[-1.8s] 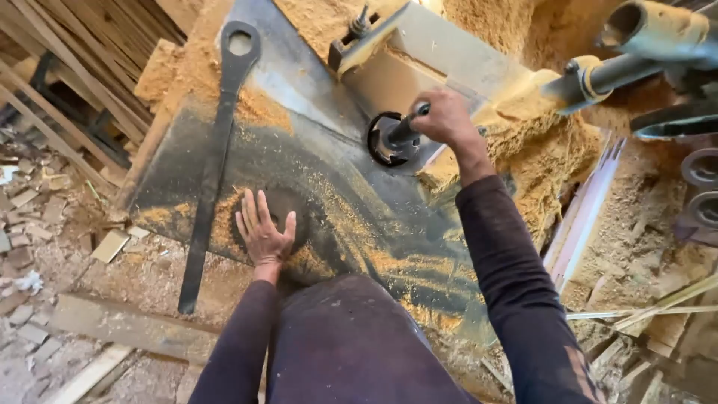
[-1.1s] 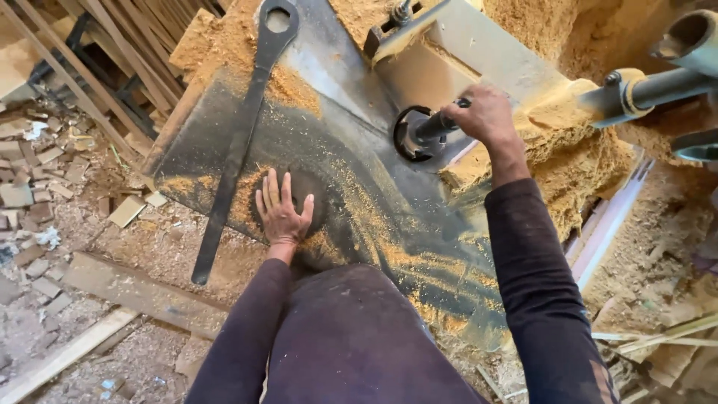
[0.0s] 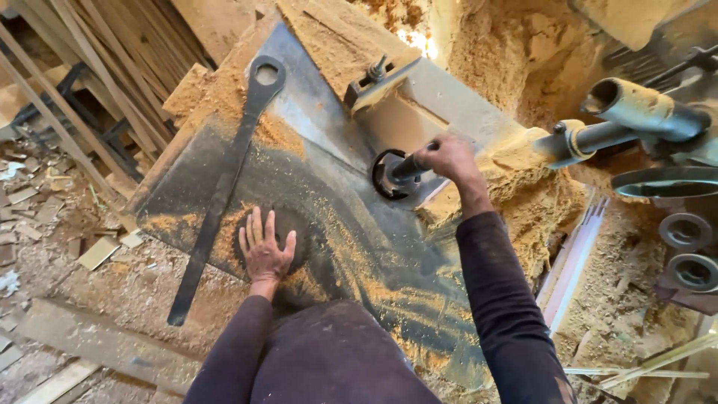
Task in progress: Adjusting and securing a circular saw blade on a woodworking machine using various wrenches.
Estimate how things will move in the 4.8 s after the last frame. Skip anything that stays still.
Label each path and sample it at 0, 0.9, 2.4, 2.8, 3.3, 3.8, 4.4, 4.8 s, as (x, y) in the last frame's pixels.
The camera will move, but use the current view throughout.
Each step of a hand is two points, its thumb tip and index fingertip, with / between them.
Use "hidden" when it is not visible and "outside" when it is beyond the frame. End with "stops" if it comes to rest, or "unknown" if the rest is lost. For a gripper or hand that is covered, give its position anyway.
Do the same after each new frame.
steel hex nut: (434, 147) (435, 146) (482, 245) (495, 237) stops
long black spacer sleeve: (411, 166) (411, 166) (411, 166) (403, 172) (406, 172) (446, 140) (466, 267) (471, 258)
left hand: (293, 233)/(271, 212) (294, 232)/(272, 212) (384, 206)/(374, 174) (401, 192)/(395, 168) (387, 203)/(383, 194) (415, 164)/(428, 139) (436, 274)/(448, 265) (435, 273)/(443, 255)
right hand: (416, 157)/(426, 154) (415, 160)/(429, 157) (466, 242)/(480, 239) (480, 210)/(500, 214) (405, 178)/(414, 159) (424, 150)/(454, 115) (456, 269)/(486, 255) (458, 259)/(490, 249)

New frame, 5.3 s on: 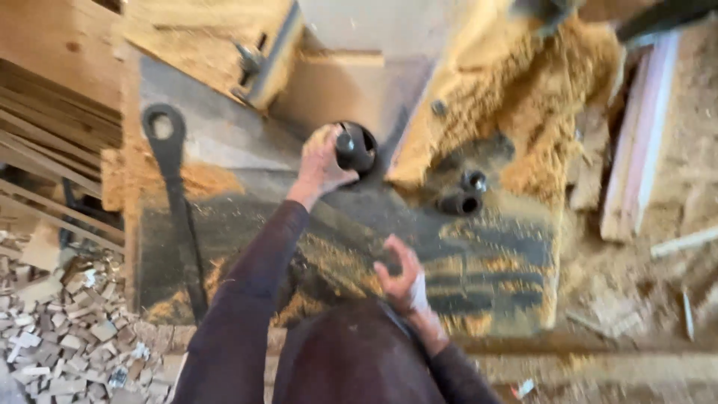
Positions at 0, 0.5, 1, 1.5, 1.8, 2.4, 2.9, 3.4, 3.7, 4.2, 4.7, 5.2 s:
black winged cutter head: (351, 149) (353, 134) (294, 266) outside outside outside outside outside outside outside outside outside
left hand: (353, 174)/(339, 126) (360, 165)/(343, 112) (299, 269)/(305, 233) outside outside outside outside outside outside outside outside outside
right hand: (376, 264)/(388, 242) (382, 257)/(385, 249) (387, 250)/(386, 245) outside outside outside outside outside outside outside outside outside

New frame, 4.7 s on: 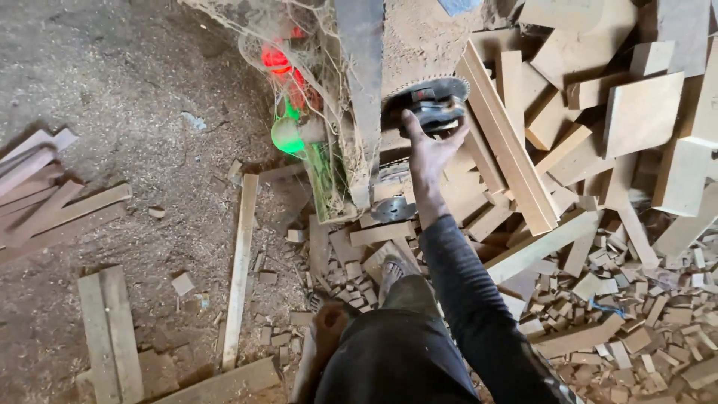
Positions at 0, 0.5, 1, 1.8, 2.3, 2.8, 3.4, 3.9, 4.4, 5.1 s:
left hand: (343, 315)/(343, 306) (351, 306)/(347, 297) (335, 316)/(316, 318) outside outside outside outside outside outside outside
right hand: (408, 114)/(457, 108) (485, 183)/(491, 189) (442, 282)/(445, 276) (200, 336)/(207, 330) (114, 364)/(123, 352) outside outside outside outside outside

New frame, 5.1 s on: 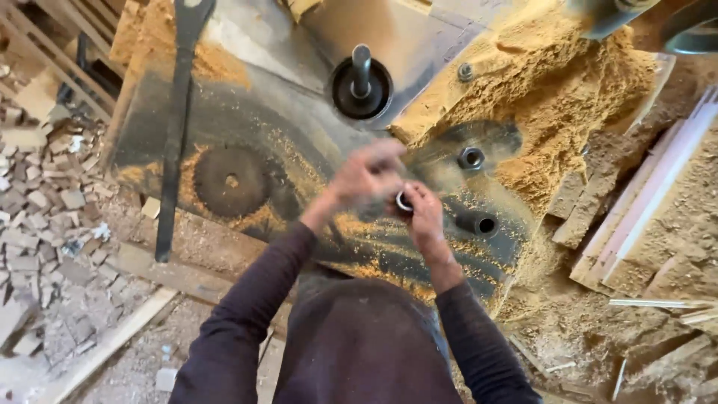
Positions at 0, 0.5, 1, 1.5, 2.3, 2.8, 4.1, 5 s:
circular saw blade: (231, 181) (231, 181) (231, 181) (231, 181) (256, 169) (330, 170) (368, 87) (367, 95)
short steel spacer collar: (405, 202) (391, 235) (368, 56) (356, 87) (356, 87) (356, 87) hidden hidden
thin steel spacer ring: (360, 90) (357, 81) (338, 203) (327, 208) stops
left hand: (402, 183)/(405, 147) (363, 91)/(354, 74) (342, 214)/(339, 191) (215, 205)/(187, 193) (201, 164)/(201, 154) (263, 129)/(230, 88) (338, 85)/(327, 62) (328, 88)/(326, 85)
right hand: (408, 188)/(404, 182) (390, 227)/(387, 220) (349, 64)/(376, 33) (330, 134)/(337, 124) (300, 163)/(302, 161) (372, 183)/(372, 185) (396, 99)/(407, 98) (399, 99)/(410, 95)

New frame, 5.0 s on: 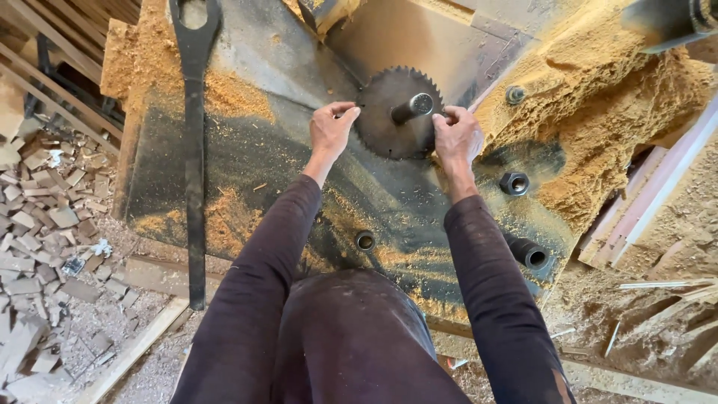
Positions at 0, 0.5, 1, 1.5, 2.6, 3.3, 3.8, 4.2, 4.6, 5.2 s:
long black spacer sleeve: (527, 252) (527, 252) (527, 252) (527, 252) (527, 252) (527, 252) (537, 272) (505, 246) (453, 105) (404, 112)
left hand: (358, 111)/(354, 104) (358, 112)/(356, 104) (357, 111)/(354, 103) (356, 110)/(352, 103) (356, 112)/(352, 104) (418, 244)/(422, 226) (518, 262)/(566, 240) (487, 222)/(514, 198) (439, 105)/(458, 87) (404, 128)/(431, 80)
right hand: (435, 116)/(444, 110) (438, 115)/(444, 109) (439, 115)/(443, 109) (439, 114)/(443, 109) (438, 114)/(441, 109) (465, 271)/(461, 273) (511, 257)/(524, 250) (469, 226)/(480, 225) (410, 112)/(438, 109) (392, 119)/(403, 114)

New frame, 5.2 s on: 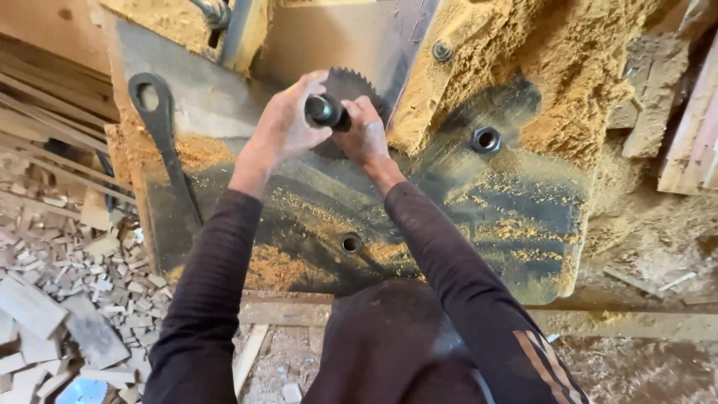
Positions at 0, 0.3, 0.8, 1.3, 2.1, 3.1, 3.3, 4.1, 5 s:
left hand: (324, 128)/(325, 75) (320, 189)/(309, 169) (333, 328)/(337, 327) outside/(171, 386) outside outside outside outside outside
right hand: (334, 119)/(341, 111) (357, 165)/(361, 149) (367, 315)/(359, 298) outside/(204, 395) (109, 243)/(113, 243) outside outside outside outside

